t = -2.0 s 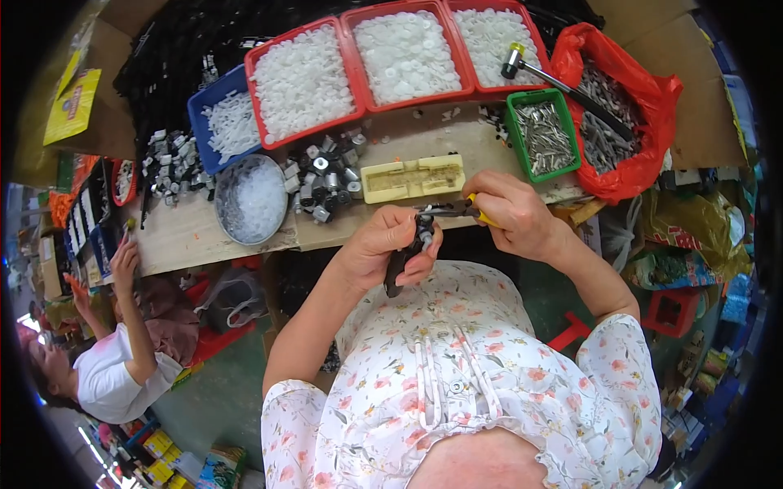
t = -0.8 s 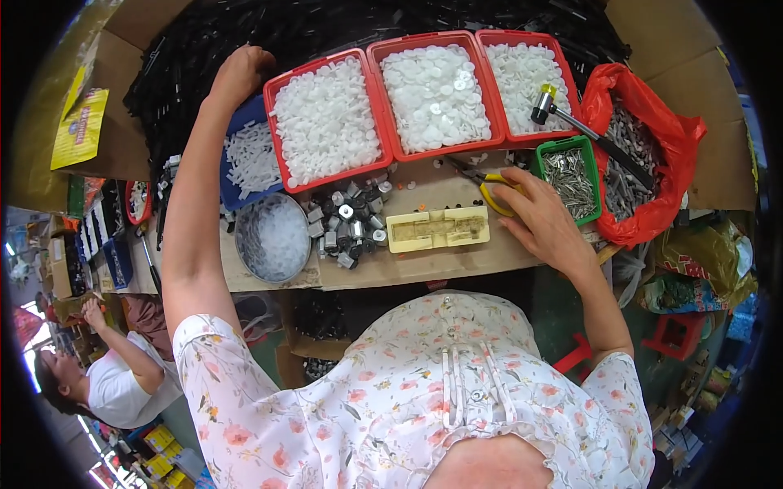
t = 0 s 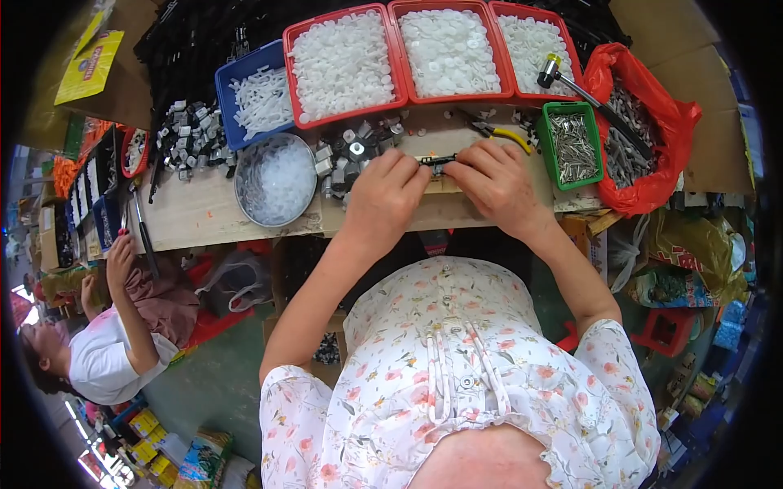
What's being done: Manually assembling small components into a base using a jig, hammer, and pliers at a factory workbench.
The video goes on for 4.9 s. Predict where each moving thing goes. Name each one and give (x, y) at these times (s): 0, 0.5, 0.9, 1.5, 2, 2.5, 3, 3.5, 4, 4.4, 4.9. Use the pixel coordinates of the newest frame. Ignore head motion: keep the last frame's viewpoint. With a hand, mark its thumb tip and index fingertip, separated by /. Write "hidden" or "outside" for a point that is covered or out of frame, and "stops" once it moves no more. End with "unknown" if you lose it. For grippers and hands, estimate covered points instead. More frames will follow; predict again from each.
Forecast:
long black plastic base shell: (436, 160) (436, 171) (437, 172) (447, 173) stops
silver metal head piece: hidden hidden hidden (378, 182) (377, 182) (393, 186) (415, 186) (415, 172) stops
left hand: (406, 196)/(426, 172) (370, 196)/(366, 178) stops
right hand: (463, 183)/(452, 168) (465, 184)/(452, 175) (464, 187)/(458, 180) (397, 190)/(395, 179) (394, 192)/(392, 178) (408, 195)/(402, 181) (432, 197)/(428, 174) (431, 183)/(426, 161) stops

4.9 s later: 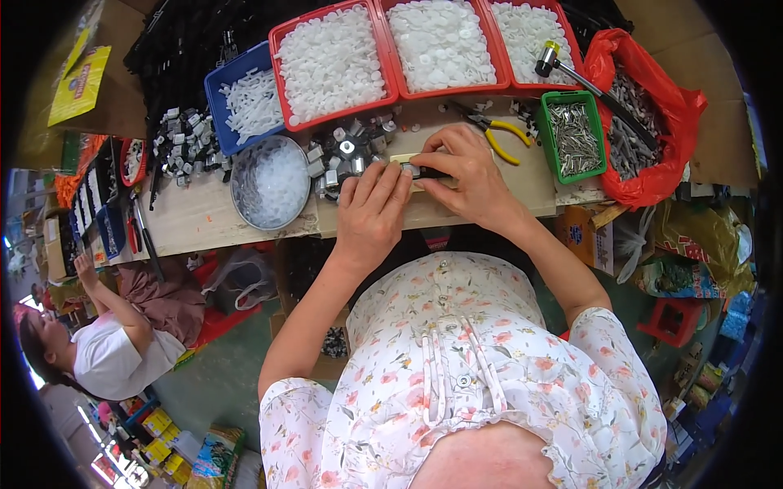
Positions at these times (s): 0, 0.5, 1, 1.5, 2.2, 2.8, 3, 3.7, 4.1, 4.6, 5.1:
small white plastic gear: hidden hidden (365, 84) (437, 162) (436, 160) (430, 182) (426, 172) stops
small metal pin: hidden hidden (571, 128) (446, 154) (444, 160) (436, 182) (428, 172) hidden hidden hidden hidden
left hand: (401, 195)/(407, 173) (356, 93)/(353, 88) (366, 88)/(359, 83) (419, 160)/(428, 156) (416, 162)/(425, 157) (435, 194)/(425, 169) (424, 190)/(413, 163) (424, 196)/(426, 176) (426, 193)/(426, 176) (424, 185)/(424, 169) (421, 61)/(416, 57)
right hand: (428, 180)/(422, 159) (573, 134)/(575, 129) (577, 132)/(580, 129) (453, 158)/(452, 147) (447, 167)/(451, 160) (441, 181)/(443, 172) (437, 171)/(437, 163) (437, 168)/(439, 160) (540, 130)/(542, 122) (575, 130)/(577, 125) (583, 134)/(584, 131)

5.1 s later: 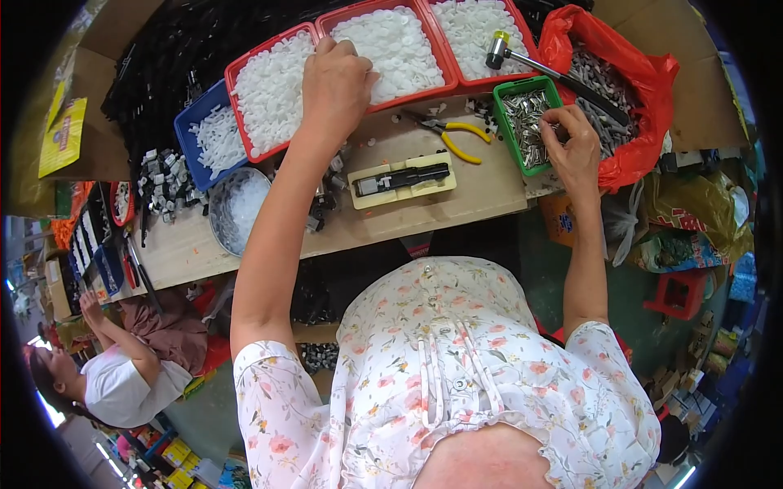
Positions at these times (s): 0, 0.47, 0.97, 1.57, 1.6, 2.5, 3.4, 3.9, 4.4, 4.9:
flat white plastic gear: hidden (389, 81) (422, 127) (413, 144) (412, 145) (388, 180) hidden hidden hidden hidden
small metal pin: (542, 120) (483, 110) (431, 133) (417, 146) (417, 147) (393, 179) hidden hidden hidden hidden
small white plastic wheel: hidden hidden hidden hidden hidden hidden hidden hidden (477, 91) (454, 125)
small metal pin: hidden hidden hidden hidden hidden hidden hidden (537, 123) (509, 104) (460, 125)
left hand: (371, 75)/(366, 71) (386, 88)/(387, 86) (413, 135)/(412, 123) (402, 159)/(401, 144) (402, 161)/(402, 146) (377, 198)/(367, 179) (416, 117)/(417, 106) (471, 64)/(473, 58) (473, 94)/(471, 88) (453, 129)/(449, 121)
right hand: (548, 122)/(549, 117) (495, 116)/(498, 113) (444, 140)/(450, 135) (427, 150)/(429, 138) (426, 152)/(428, 139) (410, 185)/(407, 177) (534, 121)/(537, 112) (543, 125)/(546, 118) (514, 115)/(517, 107) (464, 130)/(470, 121)

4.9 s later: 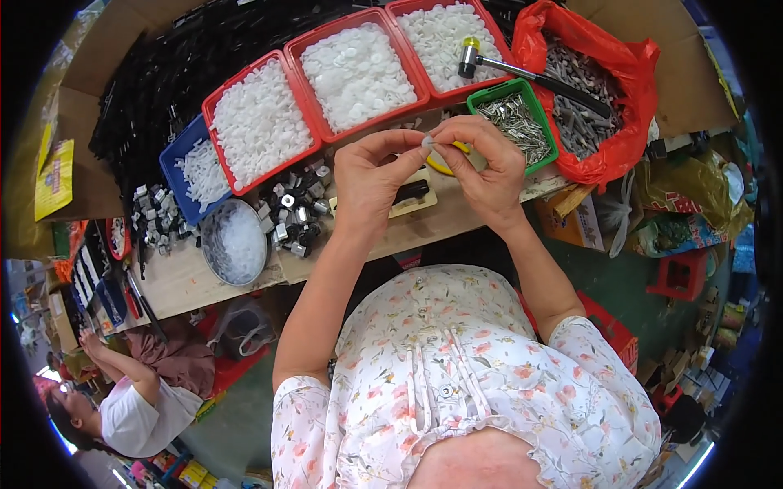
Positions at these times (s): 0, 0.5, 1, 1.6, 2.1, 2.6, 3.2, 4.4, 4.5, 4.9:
small white plastic wheel: (427, 143) (425, 149) (408, 176) (395, 197) (394, 203) (379, 198) stops
small metal pin: (433, 143) (429, 153) (412, 181) (400, 197) (397, 207) hidden hidden hidden hidden hidden
left hand: (427, 147)/(423, 138) (421, 157)/(420, 148) (411, 194)/(404, 172) (402, 208)/(388, 190) (404, 218)/(388, 194) (384, 230)/(377, 215) (387, 224)/(385, 204) stops
right hand: (438, 147)/(443, 138) (436, 156)/(436, 145) (421, 180)/(423, 170) (406, 199)/(404, 192) (404, 209)/(404, 201) (395, 196)/(394, 187) stops

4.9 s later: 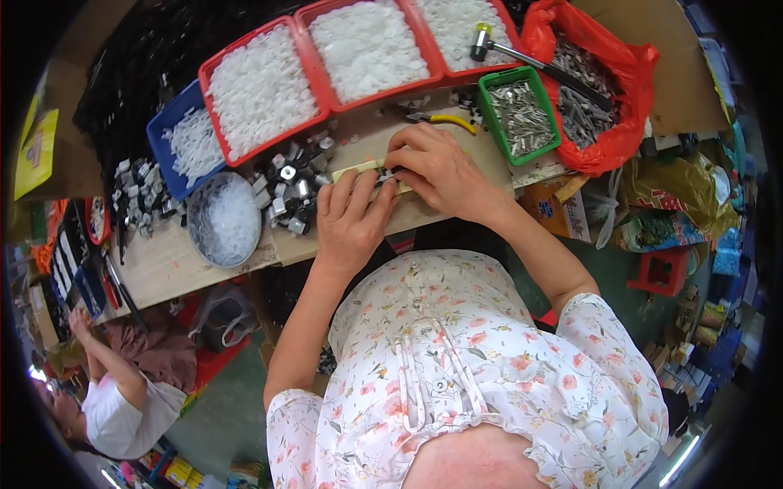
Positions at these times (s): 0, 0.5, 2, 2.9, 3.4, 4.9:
thin white plastic stick: hidden hidden hidden (185, 161) (178, 143) (185, 115)
grey metal rod piece: hidden hidden hidden (577, 101) (558, 94) (546, 101)
left hand: (389, 200)/(392, 184) (380, 201)/(382, 184) (201, 137)/(197, 127) (182, 168)/(183, 161) (177, 150)/(174, 145) (184, 119)/(177, 119)
right hand: (399, 179)/(393, 164) (396, 185)/(386, 173) (592, 109)/(591, 96) (578, 105)/(577, 91) (559, 99)/(556, 83) (549, 108)/(543, 92)

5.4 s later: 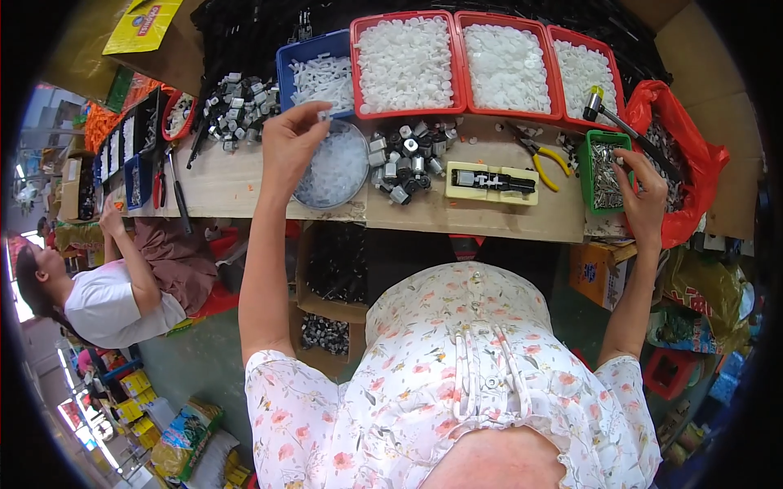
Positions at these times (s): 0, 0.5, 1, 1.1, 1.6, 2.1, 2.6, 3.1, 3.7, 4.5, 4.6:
thin white plastic stick: (328, 114) (331, 130) (437, 159) (451, 163) (466, 169) (482, 183) (486, 183) (497, 185) stops
grey metal rod piece: (619, 160) (614, 160) (513, 172) (516, 172) (503, 177) (512, 189) stops
left hand: (325, 122)/(328, 110) (325, 137)/(324, 128) (448, 166)/(442, 150) (460, 169)/(454, 153) (474, 174)/(470, 159) (492, 189)/(492, 175) (486, 189)/(488, 172) (495, 184)/(500, 174) (494, 188)/(498, 180) (489, 188)/(490, 173) (490, 188)/(491, 173)
right hand: (619, 167)/(620, 151) (613, 168)/(614, 150) (516, 182)/(521, 160) (519, 181)/(523, 161) (509, 192)/(512, 169) (525, 211)/(527, 187) (534, 202)/(535, 183) (525, 201)/(524, 181) (540, 97)/(539, 82) (550, 18)/(551, 21) (551, 11)/(551, 10)

